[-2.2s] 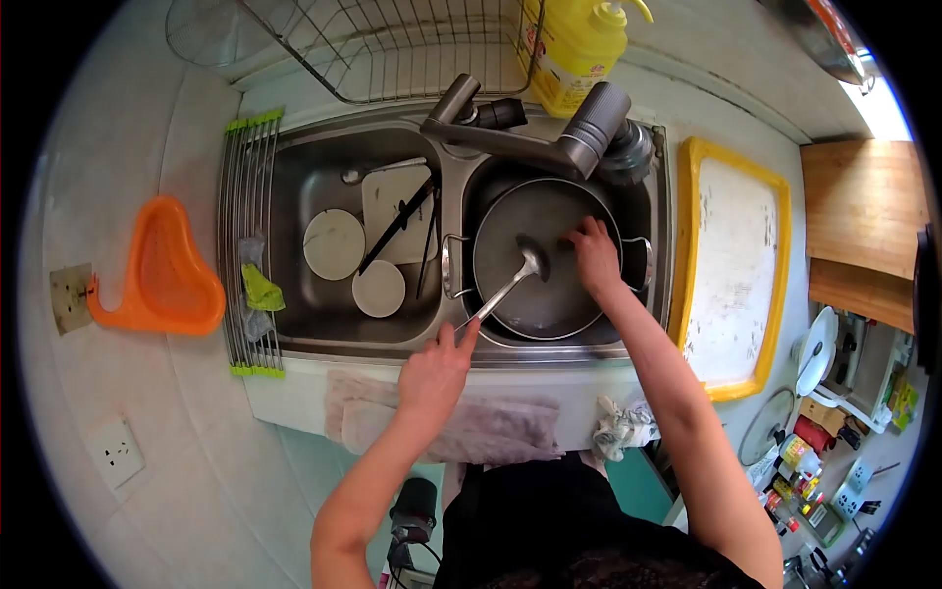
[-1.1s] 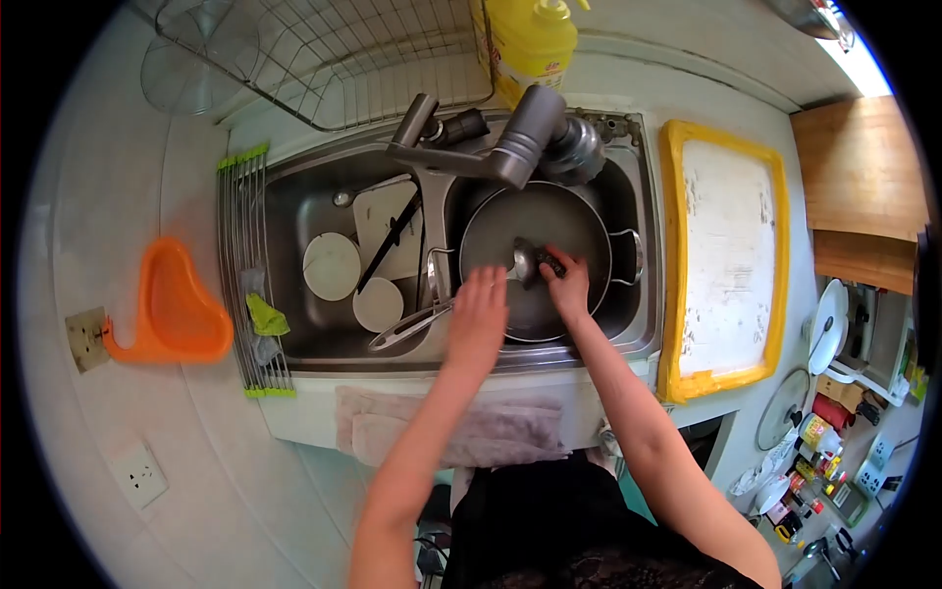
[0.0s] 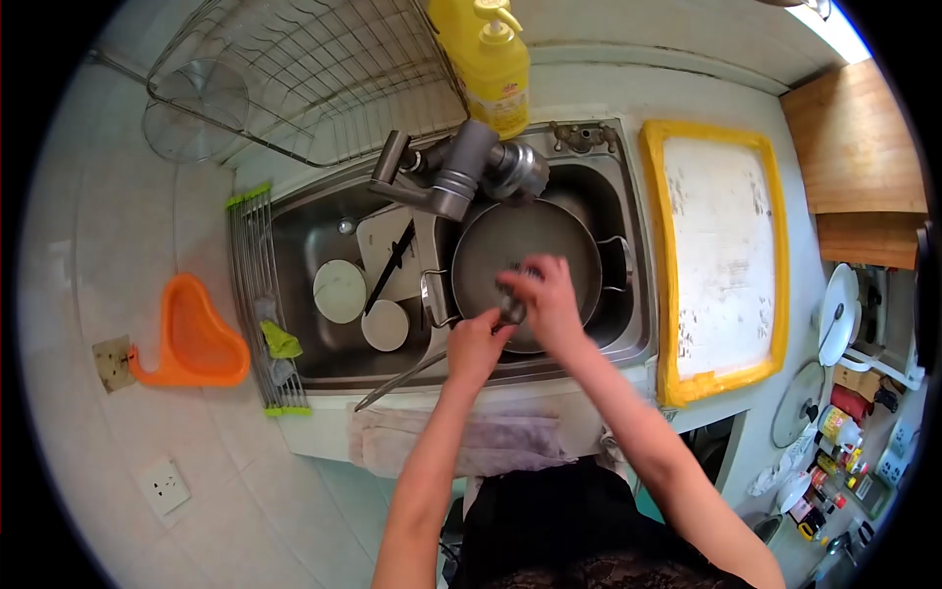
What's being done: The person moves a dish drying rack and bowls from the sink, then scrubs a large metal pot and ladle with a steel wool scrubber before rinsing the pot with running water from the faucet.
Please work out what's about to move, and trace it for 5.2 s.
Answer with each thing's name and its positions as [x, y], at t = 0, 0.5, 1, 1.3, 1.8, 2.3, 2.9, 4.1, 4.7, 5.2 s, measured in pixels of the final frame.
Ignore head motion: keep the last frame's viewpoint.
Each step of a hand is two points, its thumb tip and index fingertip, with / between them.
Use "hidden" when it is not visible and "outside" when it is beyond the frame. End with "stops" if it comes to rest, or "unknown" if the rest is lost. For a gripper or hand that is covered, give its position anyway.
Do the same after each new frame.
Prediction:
long-handled steel ladle: [511, 308] [499, 304] [492, 289] [495, 308] [506, 306] [512, 300] [498, 285] [508, 278] [505, 289] [506, 292]
steel wool scrubber: [518, 283] [495, 269] [517, 299] [533, 248] [510, 276] [545, 279] [532, 266] [550, 240] [514, 260] [514, 265]
left hand: [514, 327]/[503, 322] [504, 320]/[502, 316] [492, 314]/[491, 309] [492, 336]/[490, 329] [504, 336]/[495, 333] [490, 318]/[472, 287] [502, 310]/[481, 281] [508, 305]/[491, 266] [503, 314]/[495, 286] [512, 315]/[503, 296]
right hand: [526, 292]/[506, 276] [508, 274]/[499, 252] [536, 320]/[517, 297] [540, 254]/[529, 240] [532, 282]/[513, 262] [541, 292]/[545, 264] [534, 272]/[538, 249] [549, 265]/[545, 243] [520, 266]/[512, 246] [529, 277]/[523, 251]

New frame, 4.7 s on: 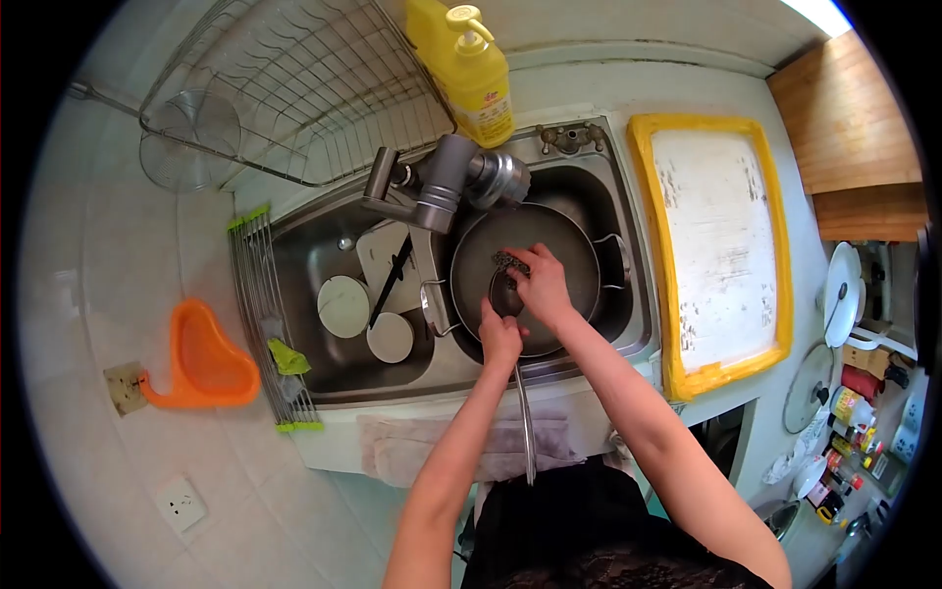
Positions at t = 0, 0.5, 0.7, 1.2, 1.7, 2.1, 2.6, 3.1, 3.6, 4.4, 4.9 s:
long-handled steel ladle: [505, 294] [506, 298] [503, 291] [494, 293] [503, 292] [515, 286] [515, 291] [504, 308] [502, 301] [499, 307] [522, 308]
steel wool scrubber: [511, 265] [511, 270] [493, 293] [531, 253] [512, 279] [533, 303] [537, 296] [533, 270] [526, 293] [517, 300] [537, 284]
left hand: [504, 319]/[494, 292] [513, 319]/[503, 301] [513, 322]/[503, 302] [499, 330]/[475, 290] [514, 324]/[493, 290] [509, 336]/[495, 281] [513, 328]/[507, 308] [504, 338]/[489, 316] [499, 340]/[497, 330] [499, 327]/[503, 320] [511, 342]/[524, 330]
right hand: [517, 271]/[508, 252] [527, 281]/[519, 256] [516, 294]/[496, 276] [537, 291]/[530, 291] [532, 282]/[516, 266] [530, 281]/[525, 283] [522, 297]/[524, 298] [536, 274]/[530, 258] [544, 299]/[529, 282] [528, 304]/[520, 283] [529, 294]/[529, 276]

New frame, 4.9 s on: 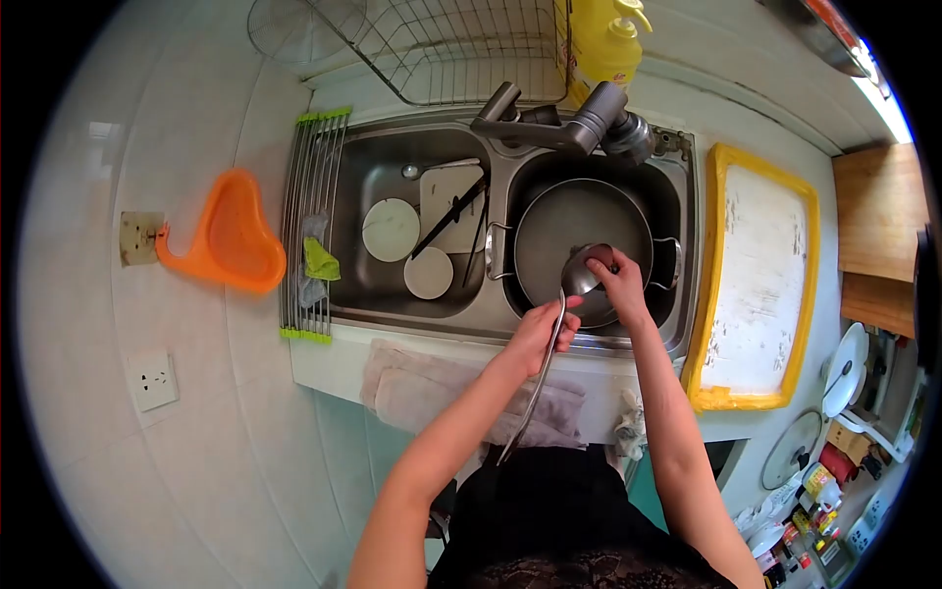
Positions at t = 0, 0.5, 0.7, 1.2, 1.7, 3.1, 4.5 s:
long-handled steel ladle: [581, 274] [547, 265] [557, 270] [512, 222] [457, 228] stops
steel wool scrubber: [599, 258] [603, 246] [572, 246] [575, 278] [584, 237] [521, 231] [644, 253]
left hand: [565, 301]/[576, 296] [538, 340]/[532, 309] [546, 342]/[546, 309] [467, 323]/[468, 283] [435, 280]/[432, 255] [495, 232]/[499, 245] [494, 232]/[496, 243]
right hand: [591, 264]/[593, 249] [597, 253]/[604, 233] [581, 271]/[577, 243] [598, 279]/[577, 267] [586, 254]/[587, 230] [525, 243]/[522, 223] [637, 286]/[637, 281]

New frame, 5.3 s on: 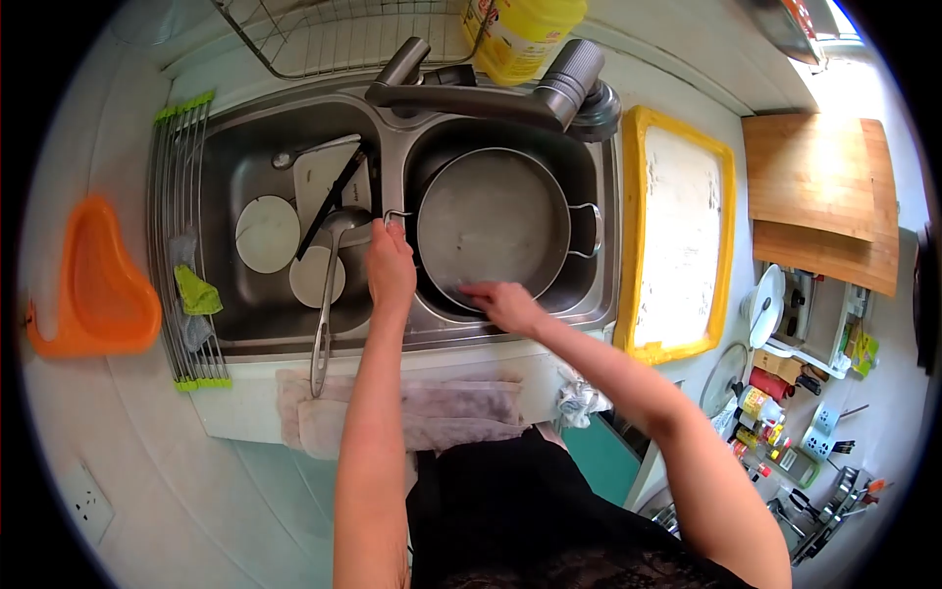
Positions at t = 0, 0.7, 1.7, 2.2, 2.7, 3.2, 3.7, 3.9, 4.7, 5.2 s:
steel wool scrubber: [465, 293] [427, 249] [433, 185] [474, 288] [521, 170] [473, 288] [464, 166] [514, 171] [463, 169] [484, 237]
right hand: [478, 300]/[464, 287] [425, 252]/[425, 254] [441, 158]/[432, 156] [483, 290]/[475, 285] [534, 158]/[525, 154] [498, 296]/[469, 286] [500, 167]/[492, 162] [547, 196]/[528, 184] [493, 172]/[489, 165] [486, 254]/[484, 231]

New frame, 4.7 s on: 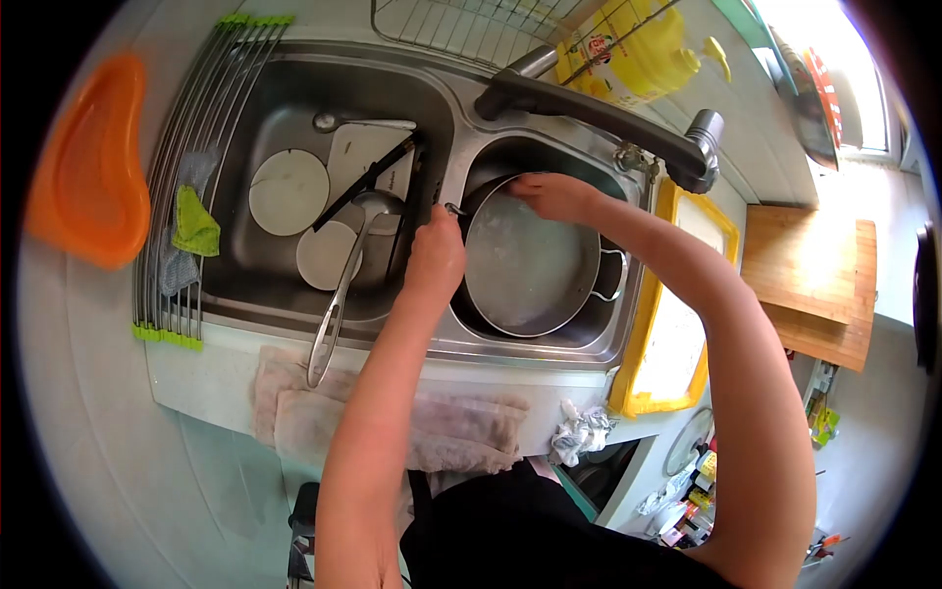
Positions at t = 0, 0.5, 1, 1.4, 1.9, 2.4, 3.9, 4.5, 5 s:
steel wool scrubber: [514, 188] [511, 261] [525, 178] [526, 235] [572, 284] [556, 241] [482, 273] [499, 219] [496, 314]
right hand: [543, 200]/[539, 192] [510, 278]/[513, 255] [518, 182]/[533, 161] [530, 243]/[545, 225] [574, 306]/[572, 302] [564, 265]/[552, 241] [488, 289]/[476, 279] [499, 204]/[499, 190] [509, 319]/[487, 308]

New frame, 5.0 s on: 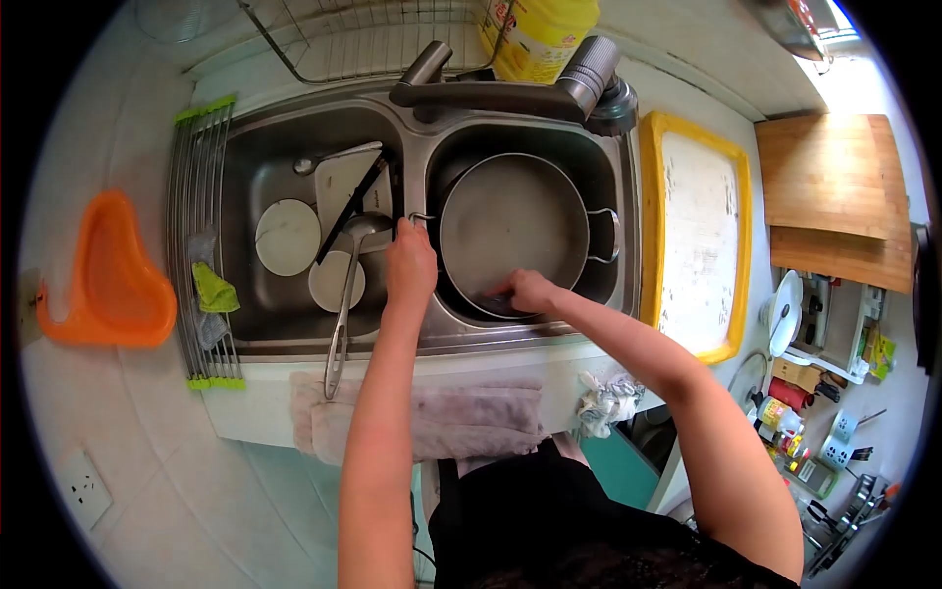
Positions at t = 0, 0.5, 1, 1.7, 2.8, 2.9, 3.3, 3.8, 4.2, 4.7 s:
steel wool scrubber: [499, 299] [523, 288] [505, 297] [489, 172] [485, 261] [515, 270] [551, 284] [605, 236] [604, 183] [628, 198]
large two-handled steel pot: [514, 236] [511, 237] [507, 240] [505, 239] [519, 234] [520, 235] [520, 236] [529, 252] [529, 242] [547, 264]
left hand: [420, 224]/[416, 235] [420, 223]/[415, 233] [418, 225]/[413, 232] [418, 226]/[412, 232] [420, 223]/[419, 238] [419, 222]/[418, 237] [414, 216]/[424, 229] [395, 187]/[414, 186] [386, 183]/[389, 183] [372, 190]/[381, 188]
right hand: [512, 302]/[489, 295] [523, 295]/[523, 288] [511, 305]/[492, 292] [512, 184]/[508, 178] [490, 279]/[478, 263] [521, 294]/[507, 272] [558, 287]/[550, 284] [617, 278]/[583, 244] [594, 188]/[587, 200] [621, 215]/[604, 219]

